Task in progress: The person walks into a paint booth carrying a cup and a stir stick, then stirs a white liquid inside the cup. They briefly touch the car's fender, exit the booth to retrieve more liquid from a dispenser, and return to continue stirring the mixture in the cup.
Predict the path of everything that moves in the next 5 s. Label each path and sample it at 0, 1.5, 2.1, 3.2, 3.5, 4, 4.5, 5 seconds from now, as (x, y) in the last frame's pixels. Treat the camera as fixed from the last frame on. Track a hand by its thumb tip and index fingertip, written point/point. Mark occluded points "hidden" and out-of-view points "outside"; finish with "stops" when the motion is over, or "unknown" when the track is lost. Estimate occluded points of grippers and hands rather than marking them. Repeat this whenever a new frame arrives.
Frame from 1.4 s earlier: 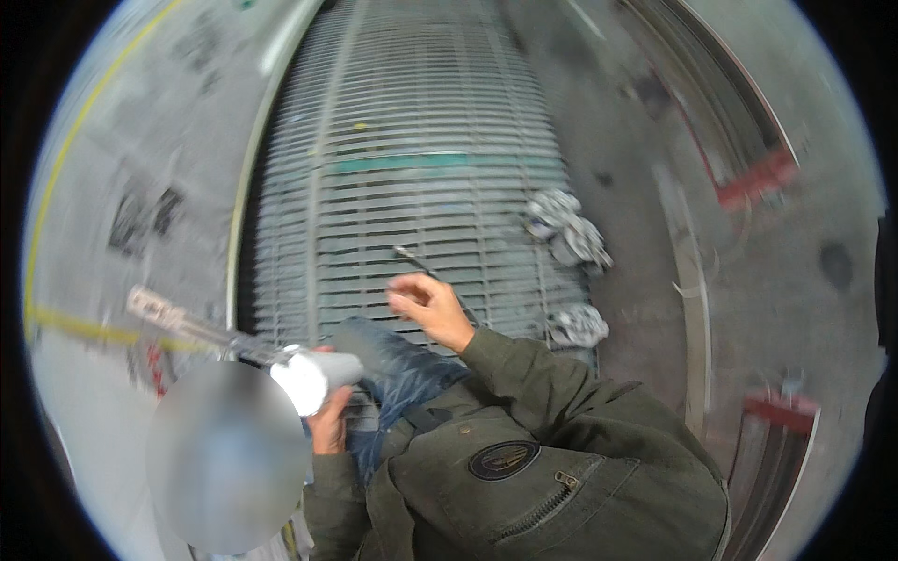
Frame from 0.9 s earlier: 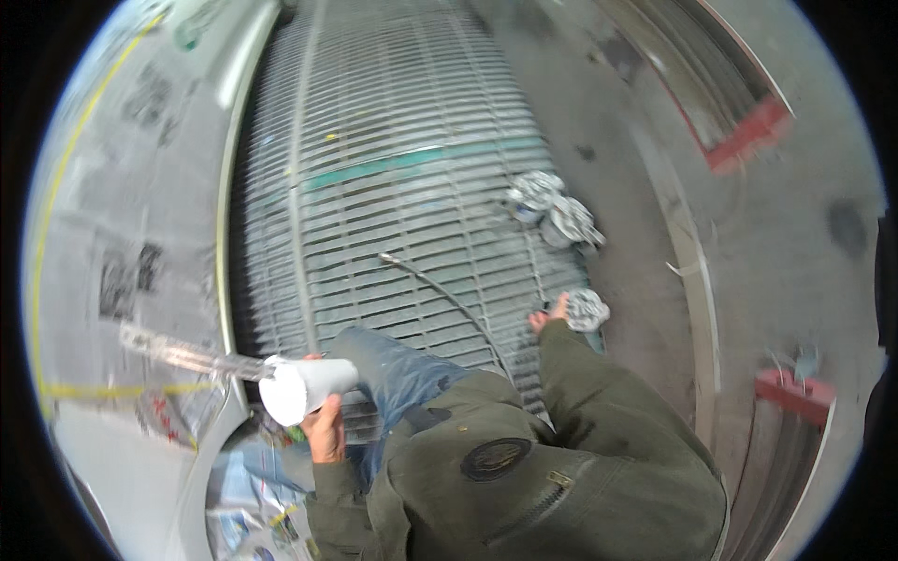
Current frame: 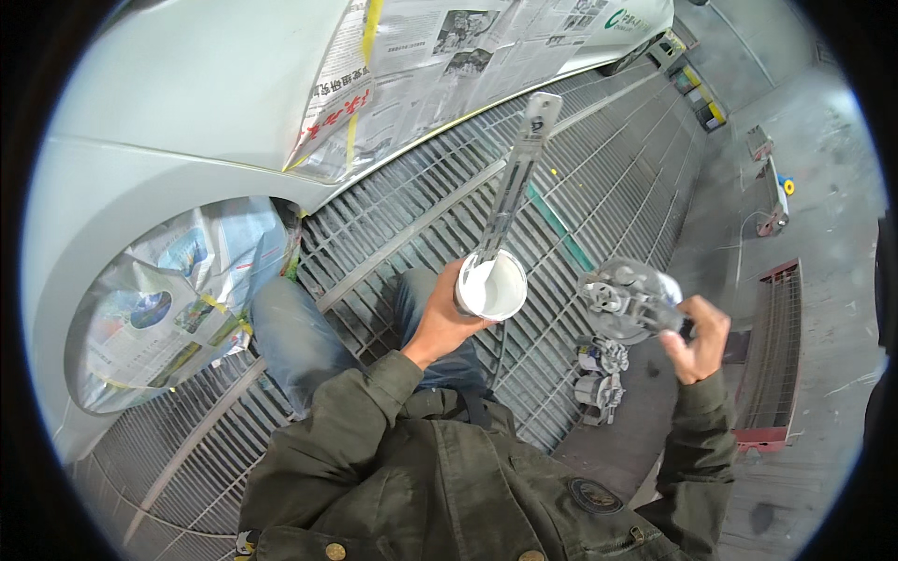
white plastic cup: (491, 286) (532, 262) (535, 260) (532, 260) (532, 259) (529, 259) (529, 259) (527, 272)
metal stir stick: (515, 180) (585, 133) (588, 125) (579, 118) (578, 117) (573, 116) (571, 116) (572, 147)
paint can with gray dispenser lid: (631, 302) (661, 235) (665, 231) (668, 221) (667, 222) (666, 221) (665, 221) (658, 260)
left hand: (497, 320)/(477, 259) (535, 308)/(512, 237) (538, 306)/(510, 229) (536, 307)/(508, 229) (535, 306)/(507, 228) (535, 305)/(508, 233) (534, 306)/(508, 232) (530, 315)/(511, 247)
right hand: (659, 330)/(679, 312) (738, 252)/(754, 219) (755, 245)/(764, 216) (754, 258)/(770, 209) (764, 247)/(768, 206) (762, 235)/(764, 205) (745, 263)/(765, 205) (760, 262)/(748, 265)

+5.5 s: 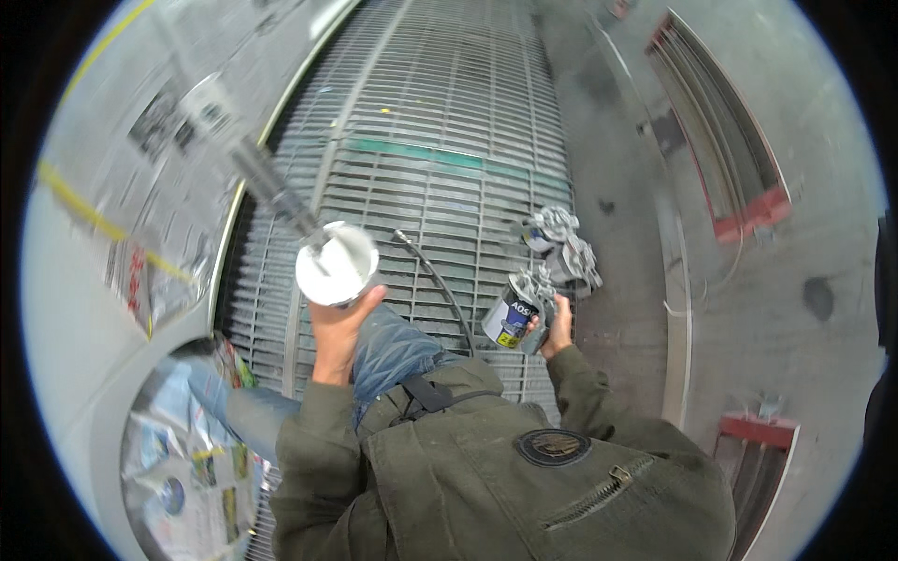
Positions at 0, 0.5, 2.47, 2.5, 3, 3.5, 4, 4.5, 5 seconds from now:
white plastic cup: (337, 265) (348, 304) (295, 335) (293, 334) (297, 331) (289, 336) (282, 320) (268, 334) (228, 339)
metal stir stick: (262, 174) (272, 204) (250, 319) (250, 325) (274, 341) (274, 316) (258, 301) (187, 296) (138, 305)
paint can with gray dispenser lid: (519, 311) (570, 345) hidden hidden hidden hidden hidden hidden hidden
left hand: (382, 295)/(349, 258) (389, 330)/(357, 293) (320, 336)/(267, 329) (318, 336)/(265, 330) (318, 333)/(263, 328) (308, 332)/(257, 330) (304, 322)/(256, 324) (299, 337)/(250, 324) (263, 338)/(213, 335)
right hand: (560, 294)/(541, 304) (587, 348)/(592, 346) (267, 349)/(221, 354) (264, 344)/(215, 350) (274, 359)/(229, 362) (274, 337)/(229, 339) (246, 330)/(219, 315) (202, 344)/(179, 333) (155, 345)/(149, 334)

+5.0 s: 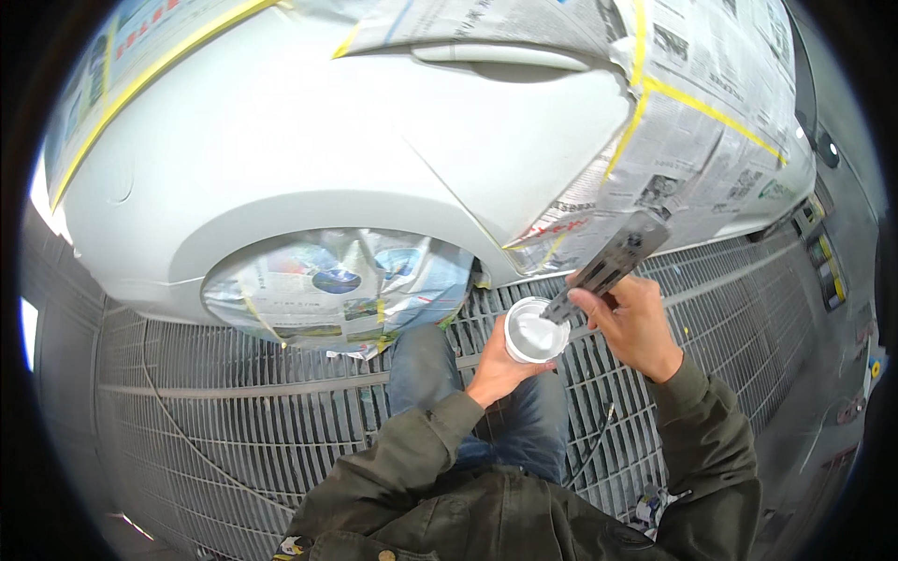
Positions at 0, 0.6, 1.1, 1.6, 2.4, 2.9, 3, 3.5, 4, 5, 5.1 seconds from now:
white plastic cup: (536, 331) (499, 294) (483, 278) (484, 250) (475, 238) (469, 240) (474, 246) (494, 324) (500, 342) (519, 350) (517, 352)
metal stir stick: (599, 273) (556, 190) (545, 201) (536, 150) (532, 122) (515, 140) (513, 150) (538, 280) (543, 325) (563, 270) (563, 301)
left hand: (556, 364)/(529, 313) (508, 330)/(479, 272) (505, 313)/(468, 260) (506, 285)/(466, 238) (499, 273)/(463, 231) (496, 278)/(458, 233) (497, 283)/(459, 235) (509, 353)/(480, 304) (512, 377)/(491, 324) (533, 395)/(523, 337) (531, 396)/(519, 332)
right hand: (575, 298)/(573, 285) (525, 226)/(534, 230) (524, 225)/(530, 229) (531, 146)/(535, 162) (585, 53)/(581, 74) (553, 78)/(554, 97) (511, 148)/(521, 158) (516, 314)/(520, 304) (542, 330)/(543, 312) (539, 309)/(545, 303) (536, 341)/(539, 334)

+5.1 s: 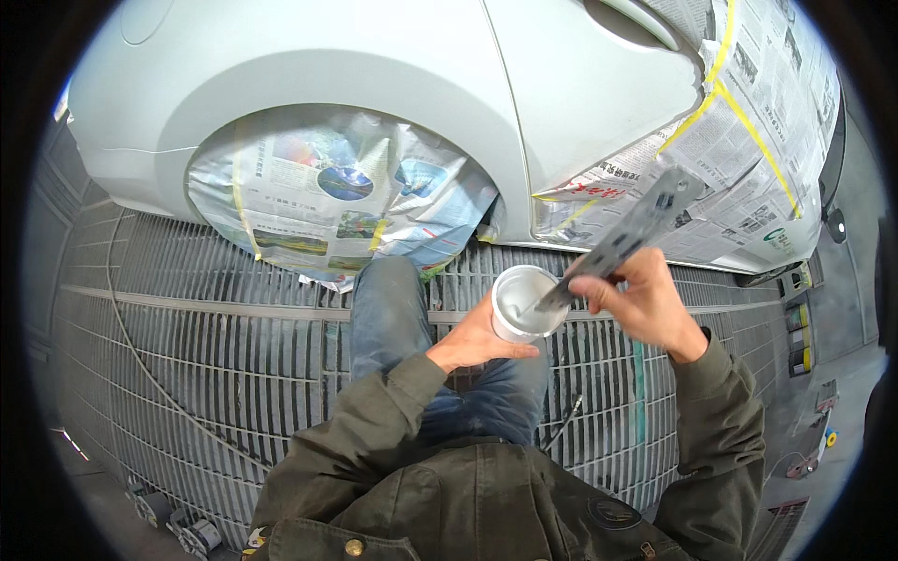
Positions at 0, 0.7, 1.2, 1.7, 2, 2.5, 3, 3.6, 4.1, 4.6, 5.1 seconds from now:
white plastic cup: (528, 304) (522, 313) (520, 311) (521, 313) (520, 312) (523, 303) (518, 302) (503, 311) (515, 324) (522, 245) (528, 171)
metal stir stick: (610, 248) (628, 287) (623, 280) (618, 299) (625, 296) (611, 322) (612, 286) (606, 299) (627, 289) (624, 168) (601, 81)
left hand: (535, 355)/(532, 285) (522, 345)/(517, 284) (519, 345)/(515, 286) (515, 346)/(517, 284) (517, 345)/(513, 278) (521, 335)/(510, 278) (520, 341)/(514, 276) (502, 347)/(504, 289) (517, 359)/(519, 299) (529, 288)/(512, 224) (545, 215)/(517, 159)
right hand: (575, 284)/(575, 279) (591, 297)/(581, 280) (586, 282)/(584, 268) (577, 318)/(567, 293) (579, 306)/(568, 281) (570, 321)/(563, 294) (571, 298)/(561, 277) (558, 316)/(548, 289) (587, 308)/(582, 283) (601, 190)/(602, 202) (599, 77)/(601, 97)

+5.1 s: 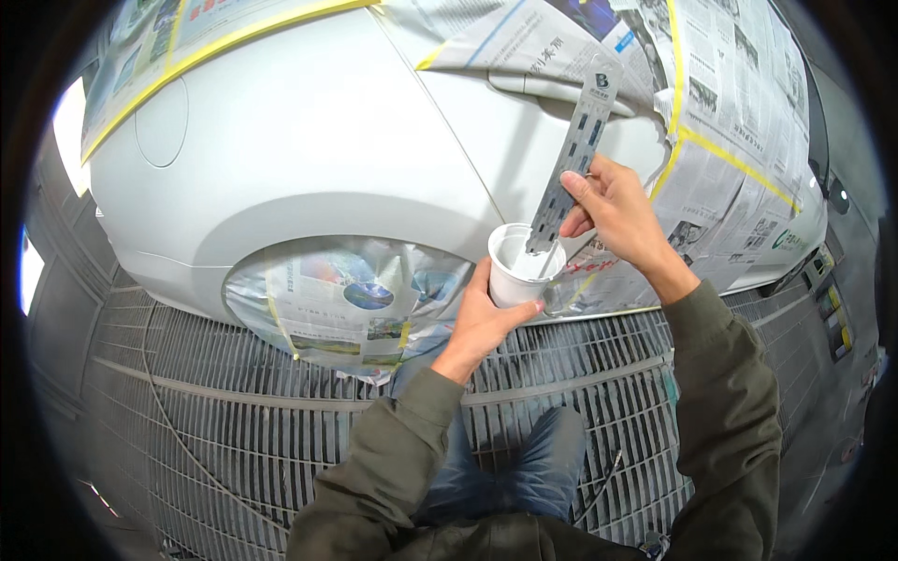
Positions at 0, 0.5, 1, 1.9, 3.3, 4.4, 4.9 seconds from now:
white plastic cup: (523, 266) (531, 266) (524, 260) (511, 264) (508, 258) (493, 256) (509, 239)
metal stir stick: (568, 173) (571, 152) (573, 141) (575, 148) (566, 156) (551, 114) (553, 117)
left hand: (543, 305)/(513, 255) (548, 307)/(518, 252) (543, 300)/(513, 247) (533, 303)/(505, 253) (533, 295)/(503, 247) (524, 290)/(490, 253) (539, 275)/(500, 236)
right hand: (565, 171)/(572, 187) (577, 151)/(578, 165) (576, 140)/(580, 156) (620, 89)/(617, 110) (616, 92)/(613, 114) (580, 79)/(576, 97) (556, 120)/(560, 132)

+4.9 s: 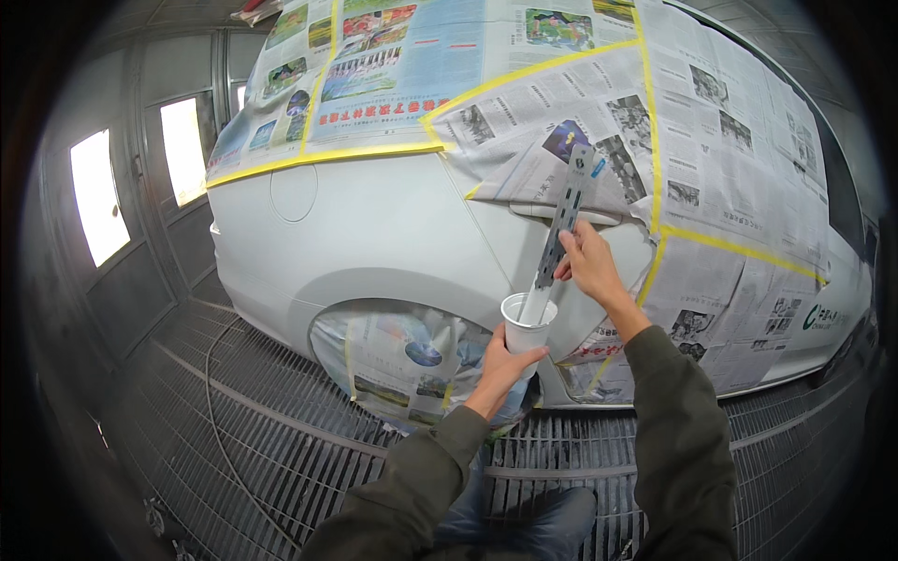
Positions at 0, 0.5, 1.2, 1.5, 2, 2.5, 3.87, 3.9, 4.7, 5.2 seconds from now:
white plastic cup: (528, 323) (543, 325) (539, 327) (545, 325) (541, 321) (534, 325) (550, 413) (554, 420) (551, 468) (545, 472)
metal stir stick: (560, 231) (588, 236) (594, 231) (595, 234) (565, 245) (586, 237) (589, 336) (595, 340) (587, 438) (582, 482)
left hand: (546, 350)/(524, 322) (559, 351)/(535, 322) (557, 350)/(532, 324) (562, 351)/(535, 321) (556, 348)/(525, 319) (550, 352)/(521, 323) (556, 437)/(542, 401) (558, 446)/(546, 410) (548, 490)/(545, 451) (543, 492)/(542, 453)
right hand: (560, 233)/(566, 242) (605, 209)/(602, 221) (617, 202)/(613, 212) (617, 200)/(615, 213) (564, 246)/(567, 250) (613, 202)/(610, 214) (578, 354)/(579, 351) (582, 359)/(582, 354) (572, 450)/(567, 440) (569, 486)/(552, 470)

